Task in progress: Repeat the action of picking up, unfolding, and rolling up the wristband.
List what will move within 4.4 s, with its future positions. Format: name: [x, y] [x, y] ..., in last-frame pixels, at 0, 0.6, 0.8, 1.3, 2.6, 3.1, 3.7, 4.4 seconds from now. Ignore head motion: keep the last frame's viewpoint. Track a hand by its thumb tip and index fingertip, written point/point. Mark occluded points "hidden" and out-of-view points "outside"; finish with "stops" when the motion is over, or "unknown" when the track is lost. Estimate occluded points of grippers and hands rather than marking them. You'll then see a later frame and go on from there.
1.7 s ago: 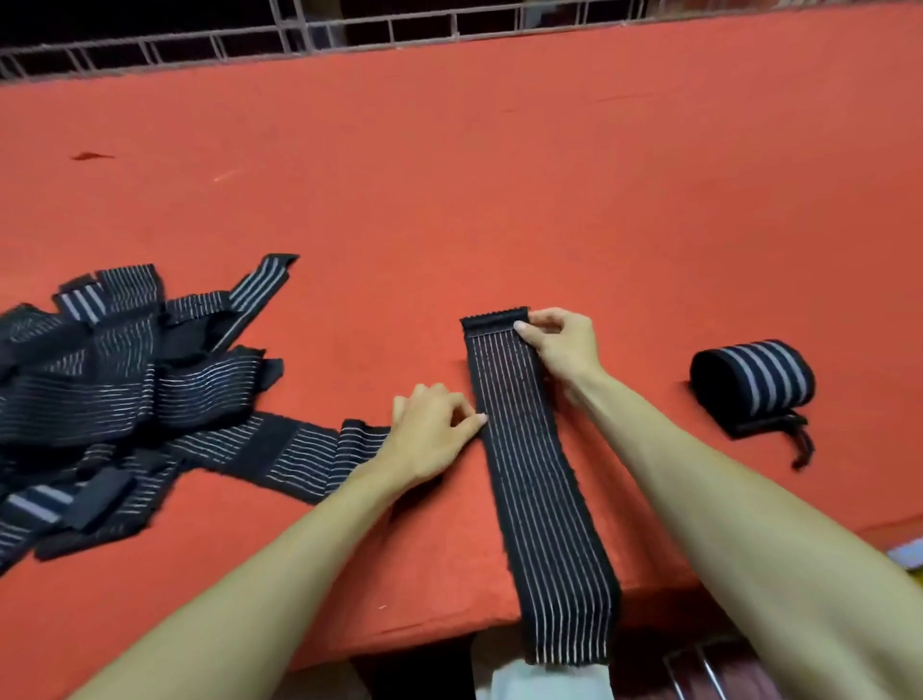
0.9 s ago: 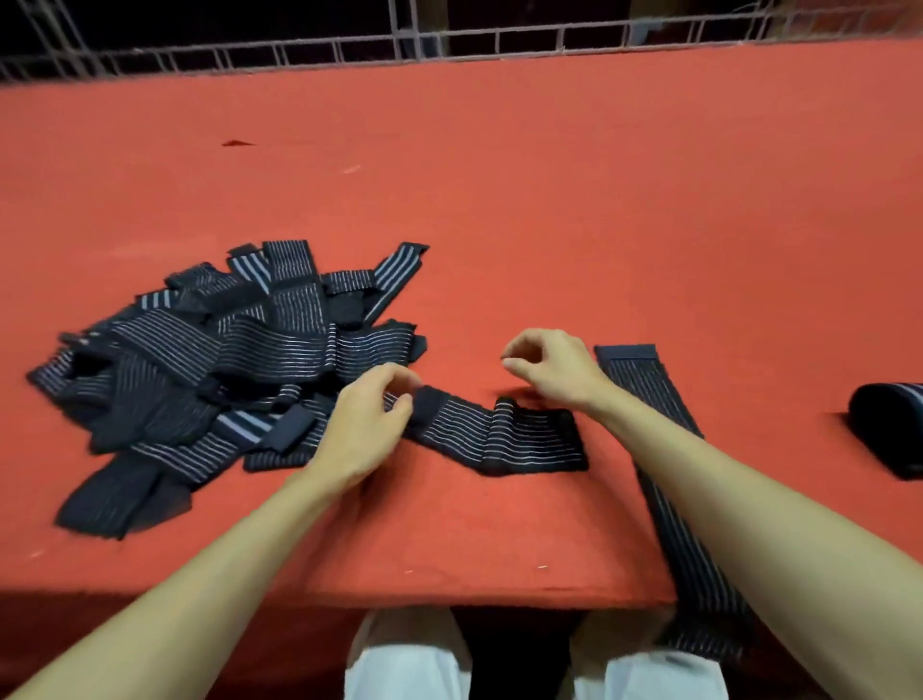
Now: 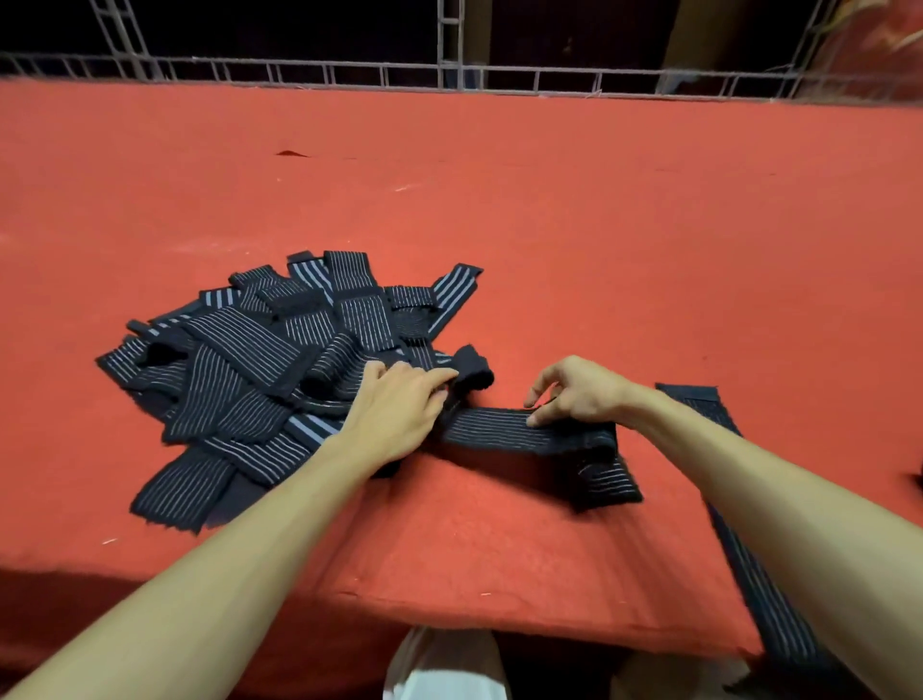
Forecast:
black wristband with thin white stripes: [519, 432] [585, 489] [574, 481] [532, 467] [530, 475] [533, 480] [546, 472] [833, 470]
black wristband with thin white stripes: [368, 368] [397, 416] [391, 413] [346, 393] [354, 406] [359, 405] [357, 406] [368, 409]
left hand: [443, 381]/[456, 365] [552, 444]/[527, 409] [516, 379]/[506, 395] [413, 412]/[438, 374] [445, 435]/[447, 421] [446, 432]/[450, 418] [445, 433]/[454, 420] [762, 382]/[762, 377]
right hand: [524, 423]/[527, 410] [556, 456]/[563, 438] [557, 465]/[567, 444] [506, 420]/[508, 417] [497, 429]/[500, 433] [486, 426]/[488, 441] [527, 412]/[529, 416] [874, 125]/[835, 125]

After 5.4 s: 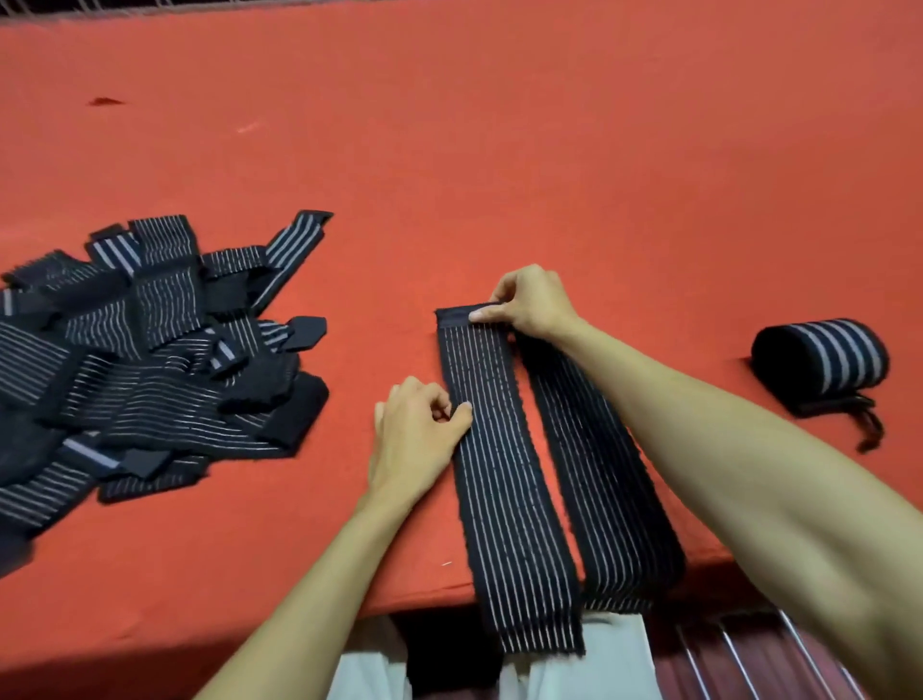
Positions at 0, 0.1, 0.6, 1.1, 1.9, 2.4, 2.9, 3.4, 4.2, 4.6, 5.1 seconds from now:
black wristband with thin white stripes: [606, 469] [606, 469] [606, 469] [598, 456] [632, 454] [613, 521] [534, 512] [505, 460] [503, 456] [494, 488] hidden
black wristband with thin white stripes: [505, 483] [505, 482] [490, 496] [490, 496] [490, 496] [490, 496] [490, 496] [473, 510] [470, 502] [466, 492] [507, 592]
left hand: [466, 398]/[447, 419] [461, 398]/[445, 417] [512, 397]/[513, 397] [577, 401]/[559, 401] [623, 417]/[579, 420] [585, 477]/[597, 466] [481, 386]/[474, 376] [442, 326]/[439, 326] [444, 329]/[441, 321] [453, 298]/[457, 287] [476, 329]/[516, 353]
right hand: [466, 319]/[492, 316] [457, 323]/[487, 318] [583, 306]/[585, 320] [576, 310]/[577, 314] [618, 249]/[638, 245] [579, 280]/[579, 279] [540, 369]/[530, 361] [487, 325]/[489, 320] [490, 319]/[489, 319] [497, 286]/[494, 287] [608, 237]/[628, 261]

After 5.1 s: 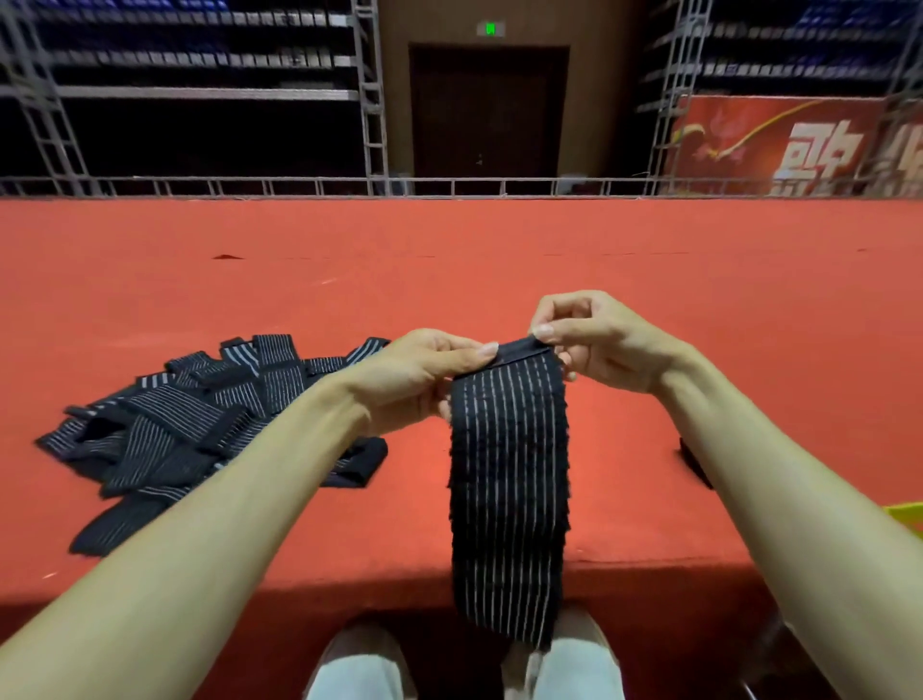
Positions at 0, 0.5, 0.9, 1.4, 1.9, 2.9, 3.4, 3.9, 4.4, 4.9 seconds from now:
black wristband with thin white stripes: [509, 491] [475, 492] [479, 521] [479, 523] [475, 519] [475, 518] [478, 518] [471, 519] stops
black wristband with thin white stripes: [505, 498] [477, 505] [483, 541] [481, 535] [477, 530] [478, 529] [480, 530] [472, 531] stops
left hand: [499, 354]/[511, 377] [455, 406]/[459, 399] [452, 442]/[457, 428] [454, 436]/[457, 427] [450, 439]/[457, 429] [449, 441]/[457, 433] [465, 444]/[459, 426] [451, 433]/[456, 433] [448, 446]/[455, 421] [449, 435]/[449, 431]
right hand: [535, 336]/[538, 341] [472, 400]/[470, 403] [472, 419]/[466, 434] [468, 438]/[469, 428] [471, 425]/[465, 441] [472, 425]/[464, 435] [474, 433]/[477, 430] [465, 442]/[467, 432] stops

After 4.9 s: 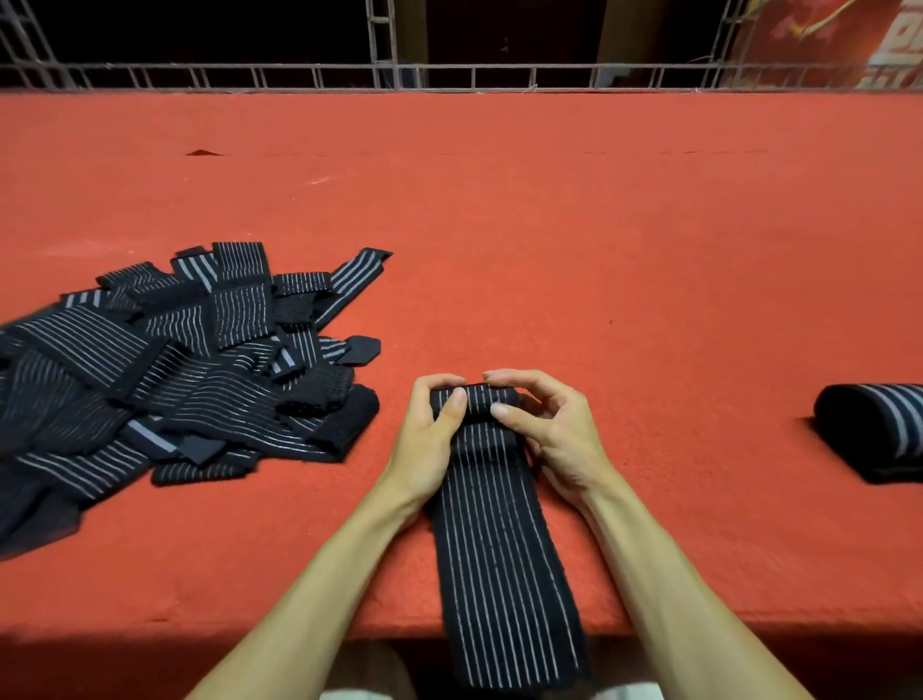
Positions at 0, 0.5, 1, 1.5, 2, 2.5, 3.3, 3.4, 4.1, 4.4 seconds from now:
black wristband with thin white stripes: [498, 520] [496, 489] [484, 463] [491, 462] [479, 440] [490, 427] [478, 392] [485, 390] [659, 361] [766, 350]
black wristband with thin white stripes: [498, 520] [496, 489] [484, 463] [491, 462] [479, 433] [490, 420] [478, 392] [485, 390] [659, 361] [766, 350]
left hand: [468, 391]/[467, 383] [478, 398]/[471, 352] [470, 398]/[462, 373] [484, 399]/[474, 358] [476, 399]/[475, 375] [482, 416]/[477, 355] [477, 410]/[462, 364] [483, 412]/[469, 362] [642, 379]/[627, 351] [748, 362]/[735, 343]
right hand: [492, 408]/[491, 386] [496, 388]/[492, 375] [496, 397]/[488, 373] [498, 393]/[498, 384] [496, 377]/[492, 382] [501, 395]/[502, 381] [498, 384]/[501, 367] [503, 391]/[508, 364] [709, 349]/[706, 327] outside

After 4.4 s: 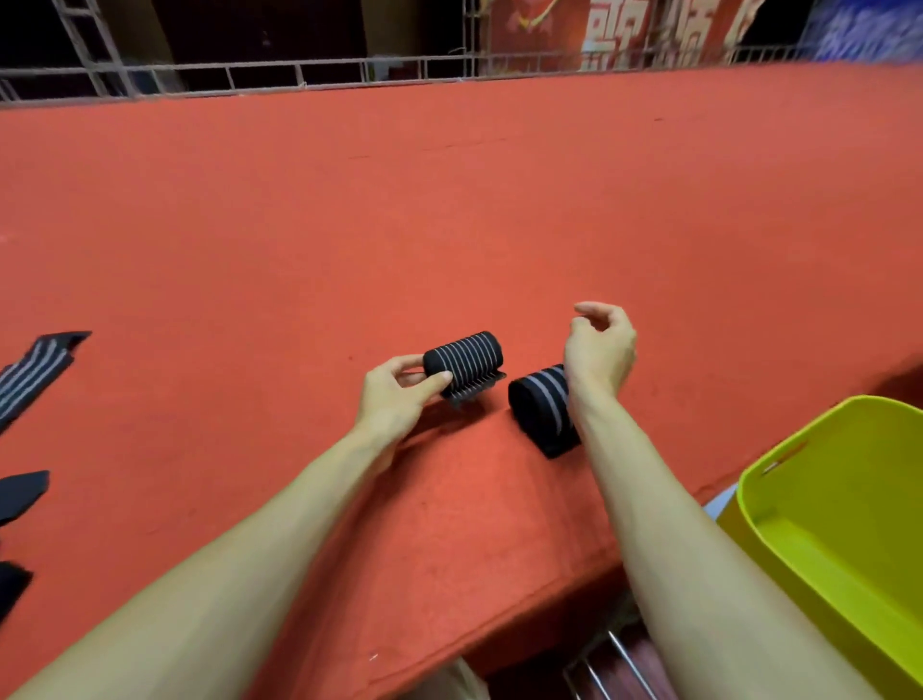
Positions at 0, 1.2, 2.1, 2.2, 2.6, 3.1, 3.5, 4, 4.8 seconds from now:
black wristband with thin white stripes: [464, 361] [530, 360] stops
black wristband with thin white stripes: [464, 361] [530, 360] stops
black wristband with thin white stripes: outside outside outside outside outside outside outside [298, 582] [298, 614]
left hand: [447, 380]/[437, 362] outside outside outside outside outside outside/[63, 509] [248, 536]/[240, 569] [127, 614]/[153, 569]
right hand: [578, 326]/[573, 307] [176, 475]/[186, 434] outside outside outside [67, 302]/outside [33, 230]/[59, 234] [271, 419]/[273, 413] [183, 456]/[178, 447]

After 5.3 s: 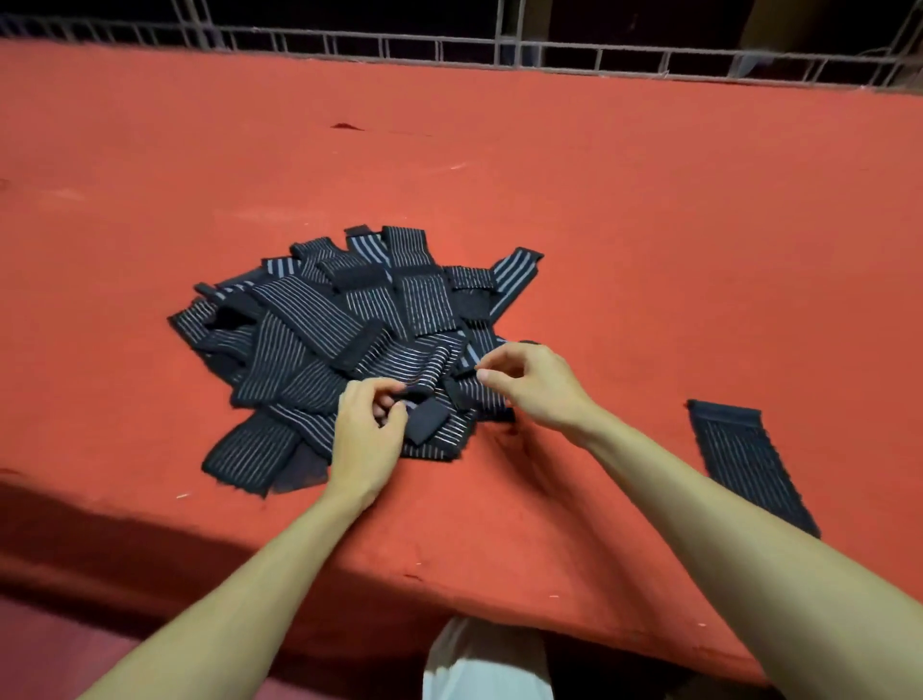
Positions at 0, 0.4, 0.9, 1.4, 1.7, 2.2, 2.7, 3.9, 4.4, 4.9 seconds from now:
black wristband with thin white stripes: [317, 319] [357, 343] [395, 336] [515, 400] [533, 420] [513, 411] [514, 410] [749, 415] [786, 621] [688, 546]
left hand: [396, 407]/[405, 386] [379, 395]/[378, 378] [420, 379]/[409, 340] [618, 428]/[619, 396] [610, 437]/[618, 457] [600, 426]/[602, 431] [616, 454]/[606, 418] [700, 395]/[699, 397] [761, 528]/[767, 535] [652, 469]/[641, 482]
right hand: [480, 375]/[478, 375] [414, 376]/[433, 350] [480, 359]/[485, 358] [645, 380]/[646, 400] [664, 416]/[664, 421] [626, 465]/[626, 428] [643, 445]/[646, 449] [864, 239]/[845, 260] [806, 361]/[792, 360] [684, 391]/[694, 388]

